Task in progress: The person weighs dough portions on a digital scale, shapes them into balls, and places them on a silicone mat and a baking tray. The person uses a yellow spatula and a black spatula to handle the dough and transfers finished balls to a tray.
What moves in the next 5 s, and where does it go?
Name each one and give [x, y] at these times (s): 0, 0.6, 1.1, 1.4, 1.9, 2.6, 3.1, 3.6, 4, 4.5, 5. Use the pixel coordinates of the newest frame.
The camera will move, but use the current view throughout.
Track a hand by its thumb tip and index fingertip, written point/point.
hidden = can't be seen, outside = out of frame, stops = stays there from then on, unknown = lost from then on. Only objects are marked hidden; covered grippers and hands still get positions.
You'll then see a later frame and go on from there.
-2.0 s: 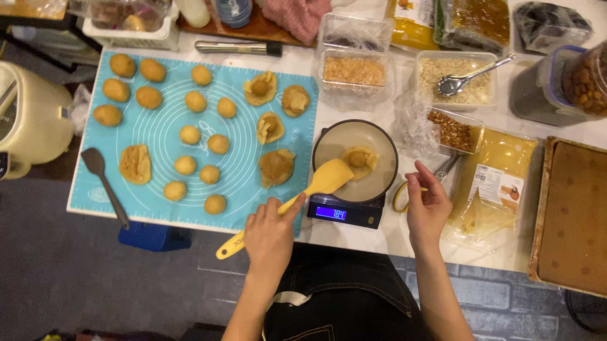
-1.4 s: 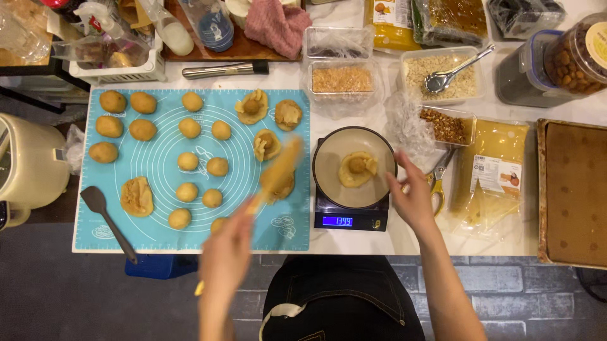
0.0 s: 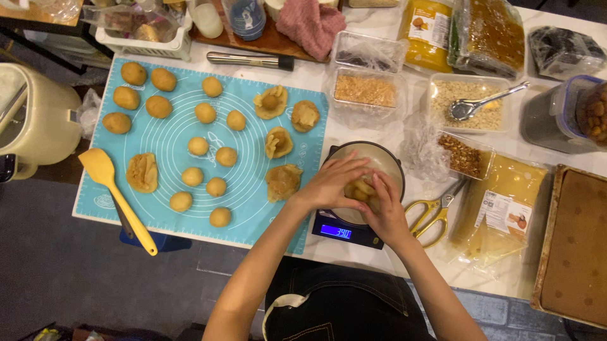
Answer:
flattened dough with yolk: [361, 190] [367, 199] [337, 188] [255, 173] [289, 224] [276, 230] [301, 215] stops
pale dough portion: [220, 217] [220, 217] [220, 217] [220, 217] [220, 217] [220, 217] [224, 222] [307, 218] [391, 179] [392, 168] [392, 168]
left hand: [363, 210]/[370, 167] [363, 212]/[375, 191] [337, 198]/[330, 174] [263, 181]/[255, 163] [294, 233]/[287, 211] [282, 239]/[273, 218] [232, 227]/[209, 213] [314, 227]/[302, 201] [395, 200]/[420, 179] [398, 212]/[407, 188] [370, 206]/[372, 187]
right hand: [357, 204]/[370, 173] [379, 211]/[379, 183] [379, 210]/[382, 186] [381, 217]/[384, 194] [357, 227]/[356, 204] [326, 246]/[321, 227] [343, 236]/[342, 219] [385, 248]/[397, 234] [458, 300]/[474, 294] outside [582, 241]/outside

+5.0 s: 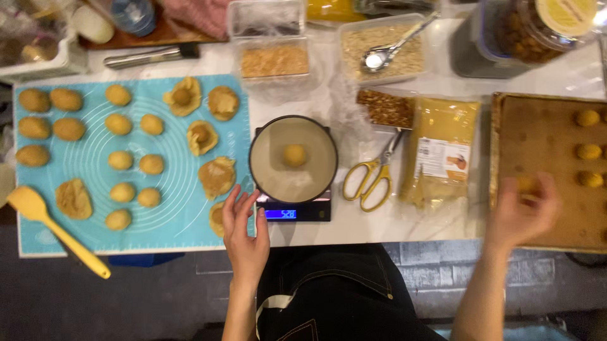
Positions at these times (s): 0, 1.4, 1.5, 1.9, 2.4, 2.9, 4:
yellow spatula: [53, 227] [64, 227] [63, 228] [44, 228] [339, 227] [428, 220] [434, 223]
small orange yolk ball: [527, 187] [322, 171] stops
left hand: [261, 211]/[257, 193] [87, 239]/[68, 243] [86, 238]/[67, 243] [62, 247]/[49, 248] [299, 242]/[319, 225] [395, 235]/[424, 209] [395, 236]/[429, 214]
right hand: [502, 187]/[531, 179] [365, 212]/[391, 197] [371, 216]/[397, 201] [412, 233]/[434, 225] [473, 226]/[475, 213] [469, 233]/[468, 227] [452, 233]/[475, 226]

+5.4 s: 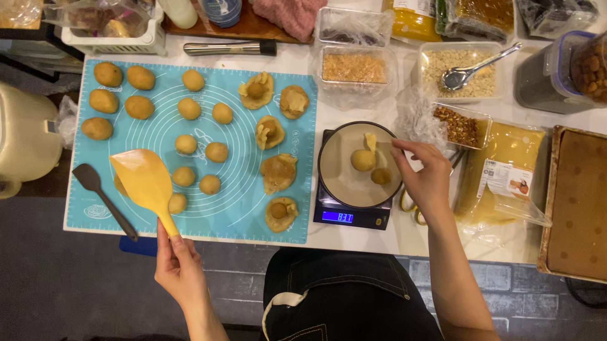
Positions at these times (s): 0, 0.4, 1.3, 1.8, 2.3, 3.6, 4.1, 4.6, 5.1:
yellow spatula: [163, 214] [156, 221] [91, 244] [95, 234] [93, 228] [112, 213] stops
pale dough portion: [362, 160] [362, 160] [363, 160] [366, 162] [377, 156] hidden hidden hidden hidden
small scrap of yellow paste: [370, 141] [370, 141] hidden hidden [363, 170] hidden hidden hidden hidden
left hand: [178, 237]/[160, 219] [172, 239]/[151, 221] [105, 255]/[103, 250] [107, 242]/[105, 238] [101, 235]/[99, 233] [263, 238]/[268, 220] [253, 204]/[247, 180] [274, 180]/[268, 155] [254, 181]/[250, 159]
right hand: [395, 152]/[396, 141] [416, 152]/[419, 140] [351, 175]/[368, 126] [357, 177]/[362, 140] [365, 166]/[376, 134] [305, 208]/[309, 173] [331, 203]/[339, 171] [345, 199]/[353, 170] [386, 173]/[390, 157]

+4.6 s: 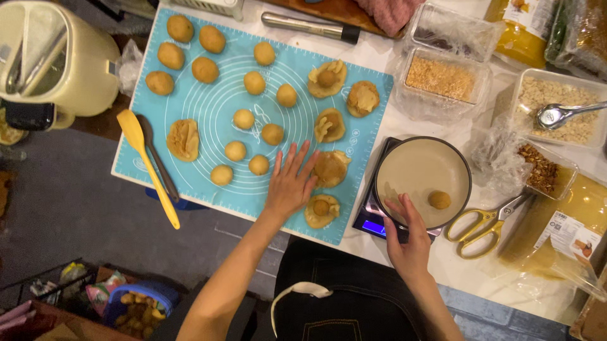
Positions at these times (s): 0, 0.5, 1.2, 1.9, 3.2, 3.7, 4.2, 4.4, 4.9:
pale dough portion: [259, 165] [259, 165] [259, 165] [259, 165] [286, 178] [308, 196] [362, 191] [381, 189] [427, 185]
small orange yolk ball: [439, 200] [438, 197] [453, 208] [328, 230] [286, 212] stops
left hand: [314, 178]/[316, 151] [296, 176]/[297, 152] [314, 182]/[314, 156] [262, 174]/[277, 153] [302, 193]/[298, 169] [325, 211]/[320, 183] [440, 230]/[451, 203] [490, 264]/[512, 238] [496, 258]/[526, 245]
right hand: [386, 219]/[405, 193] [439, 205]/[449, 189] [441, 214]/[460, 191] [326, 241]/[330, 216] [379, 250]/[388, 236] [395, 248]/[402, 232] [533, 319]/[550, 324] outside outside

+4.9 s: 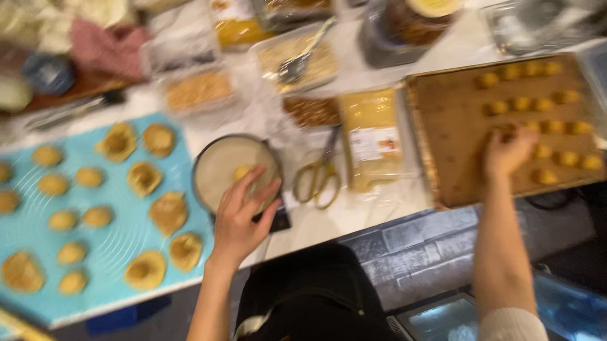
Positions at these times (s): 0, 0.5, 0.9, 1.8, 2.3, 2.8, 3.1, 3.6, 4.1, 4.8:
yellow spatula: [14, 328] [14, 328] [14, 328] [14, 328] [22, 312] [27, 274] [316, 222] [364, 208] [360, 201] [349, 221]
small orange yolk ball: [506, 134] [279, 183] [266, 189] [241, 200] stops
left hand: [275, 206]/[276, 183] [167, 232]/[158, 217] [154, 253]/[144, 236] [74, 283]/[57, 274] [42, 312]/[28, 322] [67, 287]/[57, 281] [284, 242]/[305, 214] [351, 214]/[362, 192] [345, 211]/[358, 187] [325, 237]/[338, 213]
right hand: [498, 133]/[511, 121] [280, 193]/[284, 171] [228, 215]/[213, 202] [351, 197]/[357, 193] [403, 203]/[414, 200] [396, 196]/[405, 193] [401, 198]/[410, 196] [377, 202]/[393, 192] [373, 202]/[393, 192] [391, 209]/[399, 195]

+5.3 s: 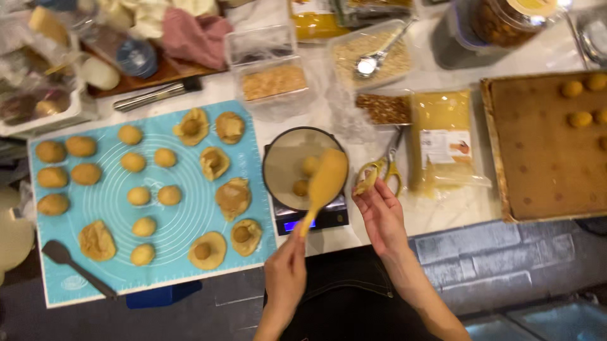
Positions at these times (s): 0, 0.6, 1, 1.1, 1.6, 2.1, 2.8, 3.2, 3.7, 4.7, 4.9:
yellow spatula: [312, 214] [231, 237] [144, 274] [115, 289] [56, 316] [73, 287] [87, 285] stops
pale dough portion: [311, 166] [311, 166] [311, 166] [311, 166] [311, 166] [311, 166] hidden hidden hidden hidden [164, 221]
small scrap of yellow paste: [366, 182] [292, 175] [290, 176] [290, 176] [290, 176] [290, 176] hidden hidden hidden hidden hidden
left hand: [299, 241]/[298, 222] [222, 269]/[216, 253] [142, 295]/[134, 281] [118, 309]/[112, 295] [63, 323]/[59, 322] [73, 297]/[55, 302] [318, 166]/[316, 157] [263, 175]/[260, 165] [197, 234]/[193, 214] [198, 195]/[195, 166] [136, 185]/[150, 157]
right hand: [373, 192]/[369, 179] [311, 179]/[302, 164] [335, 178]/[334, 160] [337, 180]/[337, 161] [333, 184]/[333, 172] [335, 187]/[337, 174] [361, 192]/[365, 174] [350, 193]/[351, 176] [339, 194]/[339, 179] [349, 198]/[355, 184] [326, 197]/[326, 183]

